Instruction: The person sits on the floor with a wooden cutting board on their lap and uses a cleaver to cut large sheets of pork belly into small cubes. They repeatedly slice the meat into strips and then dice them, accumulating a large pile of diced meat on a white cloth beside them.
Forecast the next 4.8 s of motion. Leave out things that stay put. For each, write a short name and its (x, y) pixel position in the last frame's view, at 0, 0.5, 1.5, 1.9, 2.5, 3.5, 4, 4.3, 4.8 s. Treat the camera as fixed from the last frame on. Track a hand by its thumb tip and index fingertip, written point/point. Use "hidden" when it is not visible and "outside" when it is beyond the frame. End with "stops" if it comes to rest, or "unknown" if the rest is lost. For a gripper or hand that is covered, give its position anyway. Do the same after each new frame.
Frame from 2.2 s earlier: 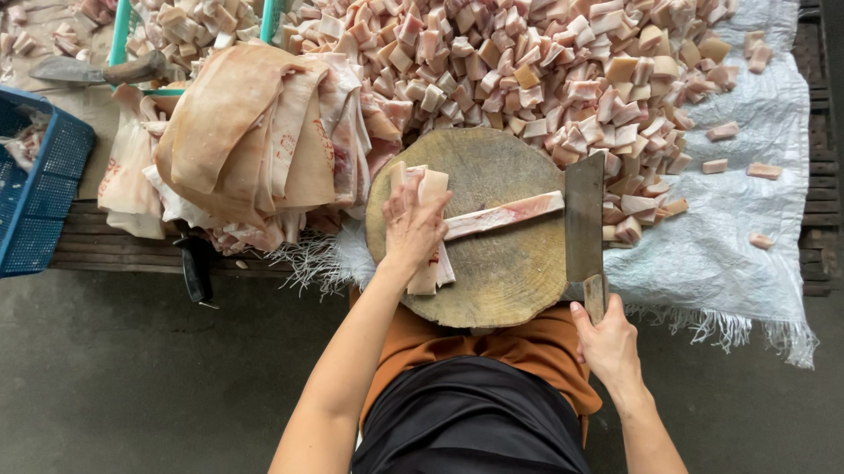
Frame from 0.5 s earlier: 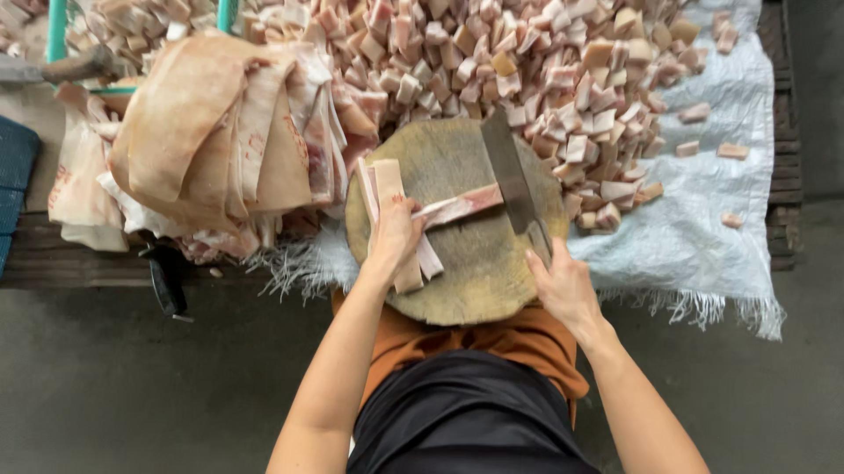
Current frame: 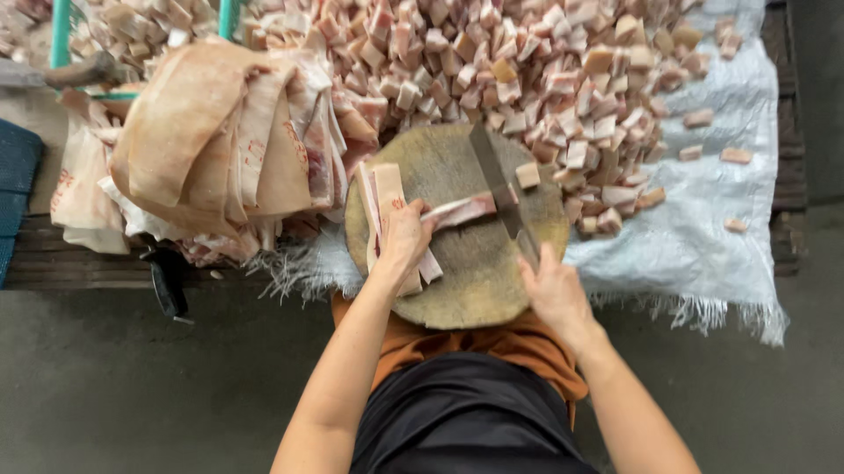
steel cleaver: (502, 198) (492, 204) (487, 181) (514, 159) (506, 179) (529, 214) (513, 139) (509, 183) (496, 193)
pork strip with red stamp: (394, 213) (394, 213) (394, 213) (394, 213) (391, 213) (452, 210) (445, 217) (439, 223) (436, 222)
left hand: (435, 220)/(428, 212) (444, 215)/(435, 209) (458, 215)/(451, 207) (455, 211)/(455, 203) (424, 213)/(408, 182) (417, 235)/(402, 205) (402, 232)/(391, 222) (404, 229)/(397, 224) (412, 227)/(403, 225)
right hand: (517, 258)/(531, 255) (509, 258)/(528, 252) (505, 266)/(523, 260) (525, 266)/(537, 261) (521, 267)/(532, 257) (538, 281)/(552, 277) (519, 250)/(532, 247) (528, 252)/(542, 253) (518, 261)/(533, 260)

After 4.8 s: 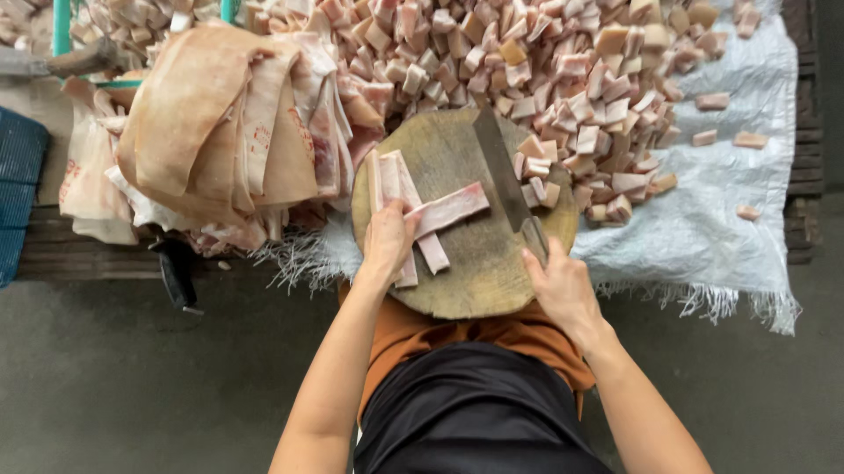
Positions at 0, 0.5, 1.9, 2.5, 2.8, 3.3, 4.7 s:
steel cleaver: (505, 182) (497, 186) (491, 199) (488, 216) (519, 187) (496, 206) (502, 184)
pork strip with red stamp: (444, 211) (451, 207) (455, 213) (462, 225) (458, 210) (462, 214) (456, 211)
left hand: (419, 216)/(410, 214) (429, 212)/(422, 209) (435, 215)/(432, 205) (437, 221)/(435, 216) (442, 211)/(439, 205) (452, 207)/(447, 201) (451, 210)/(448, 191)
right hand: (527, 251)/(542, 250) (514, 256)/(530, 253) (509, 273)/(528, 269) (506, 279)/(524, 269) (534, 261)/(546, 255) (510, 265)/(528, 259) (522, 250)/(526, 252)

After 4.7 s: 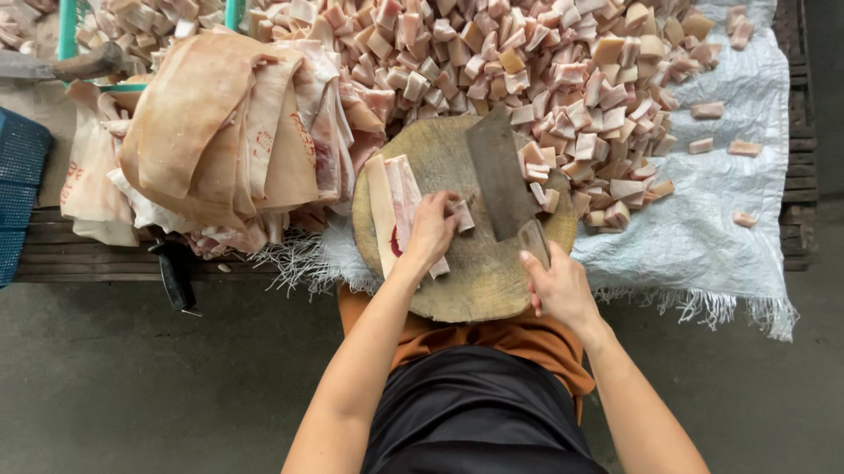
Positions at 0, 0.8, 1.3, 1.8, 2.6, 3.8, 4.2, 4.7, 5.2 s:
steel cleaver: (506, 188) (524, 199) (520, 199) (522, 198) (526, 143) (522, 187) (488, 183) (507, 155) (511, 141)
pale pork strip: (415, 213) (445, 199) (466, 211) (444, 207) (459, 209) (451, 219) (463, 215) stops
left hand: (455, 213)/(452, 195) (452, 232)/(428, 207) (471, 224)/(462, 203) (427, 221)/(426, 216) (437, 218)/(435, 210) (429, 225)/(424, 224) (443, 220)/(438, 215) stops
right hand: (525, 254)/(529, 256) (541, 271)/(559, 265) (533, 271)/(554, 266) (537, 268)/(553, 263) (543, 248)/(556, 240) (533, 257)/(547, 256) (510, 262)/(526, 253) (512, 261)/(525, 248) (520, 265)/(529, 253)

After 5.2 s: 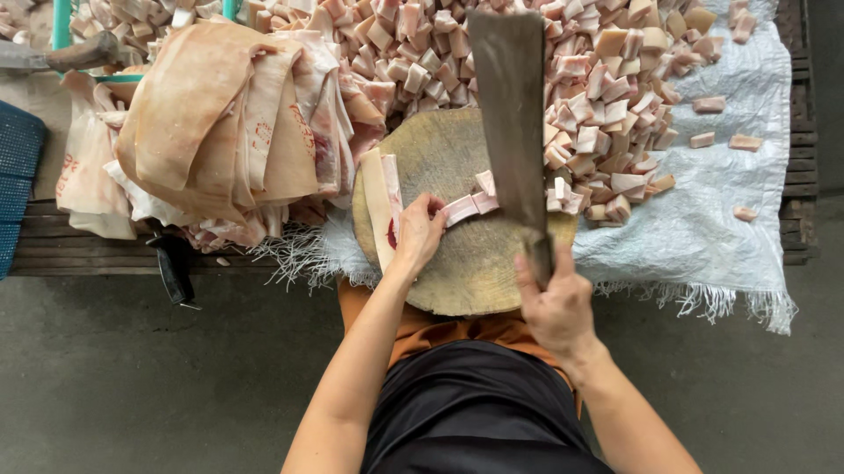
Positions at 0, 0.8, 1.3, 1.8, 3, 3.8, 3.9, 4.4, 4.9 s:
steel cleaver: (514, 138) (479, 233) (531, 199) (540, 153) (568, 156) (558, 121) (515, 139) (544, 116) (536, 133)
pale pork strip: (460, 209) (454, 177) hidden hidden hidden hidden hidden hidden hidden
pork strip with tan rind: (377, 211) (383, 207) (417, 186) (458, 217) (446, 218) (451, 212) (454, 211) (453, 210) (462, 210)
left hand: (445, 210)/(442, 206) (398, 225)/(371, 200) (407, 203)/(417, 185) (409, 226)/(403, 222) (411, 224)/(407, 218) (424, 216)/(419, 211) (427, 216)/(422, 211) (437, 212)/(433, 209) (447, 211)/(445, 208)
right hand: (522, 263)/(531, 251) (515, 297)/(526, 286) (548, 267)/(569, 261) (553, 253)/(568, 249) (569, 237)/(575, 240) (550, 239)/(560, 237) (521, 252)/(533, 248) (535, 244)/(542, 236) (545, 249)/(562, 242)

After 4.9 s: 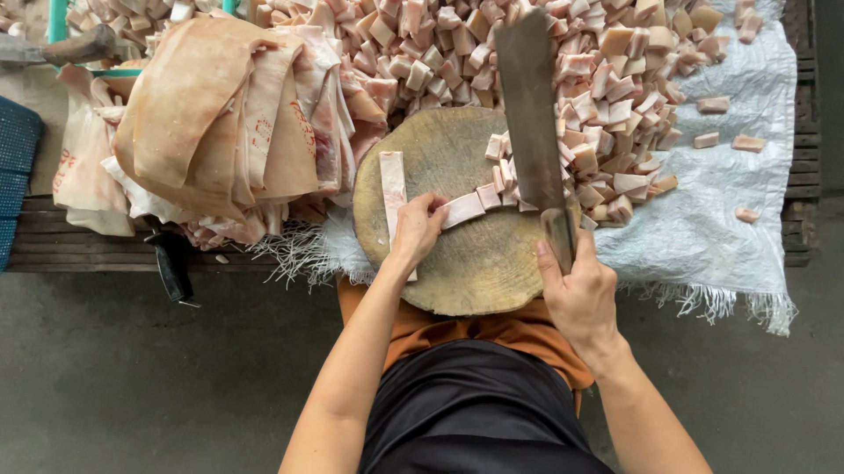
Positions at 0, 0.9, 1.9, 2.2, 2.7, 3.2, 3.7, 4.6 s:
steel cleaver: (534, 132) (466, 197) (537, 171) (533, 167) (526, 142) (514, 167) (496, 181) (479, 173)
flat pale pork strip: (397, 215) (397, 215) (409, 200) (476, 194) (441, 220) (433, 225) (437, 222) (447, 222)
left hand: (445, 210)/(442, 206) (448, 209)/(442, 201) (421, 215)/(409, 202) (453, 213)/(459, 197) (406, 231)/(398, 228) (393, 235)/(390, 228) (407, 234)/(402, 228) (419, 229)/(415, 225)
right hand: (543, 248)/(560, 241) (491, 263)/(510, 257) (541, 240)/(558, 233) (538, 238)/(556, 237) (545, 245)/(561, 230) (537, 254)/(544, 249) (521, 257)/(532, 250) (501, 266)/(518, 249)

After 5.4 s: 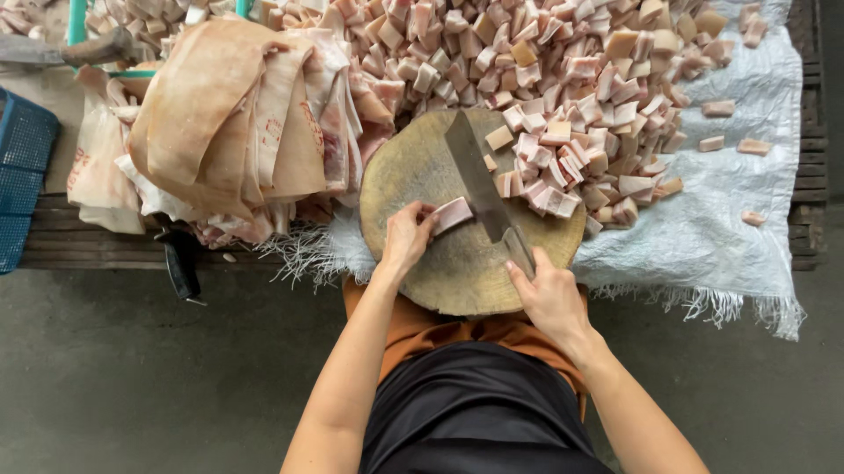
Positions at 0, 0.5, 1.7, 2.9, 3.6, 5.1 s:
steel cleaver: (483, 191) (470, 199) (619, 203) (553, 184) (532, 187) (497, 183)
bunch of diced pork: (538, 171) (538, 171) (560, 156) hidden hidden hidden
sheet of pork skin: (198, 99) (198, 99) (198, 99) (199, 97) (214, 58) (452, 216)
left hand: (435, 215)/(433, 209) (441, 215)/(438, 210) (562, 206)/(555, 149) (236, 45)/(220, 38) (200, 58)/(179, 45) (422, 219)/(413, 207)
right hand: (511, 266)/(525, 266) (499, 269)/(514, 265) (591, 275)/(599, 283) (566, 266)/(577, 255) (546, 253)/(562, 244) (511, 241)/(532, 231)

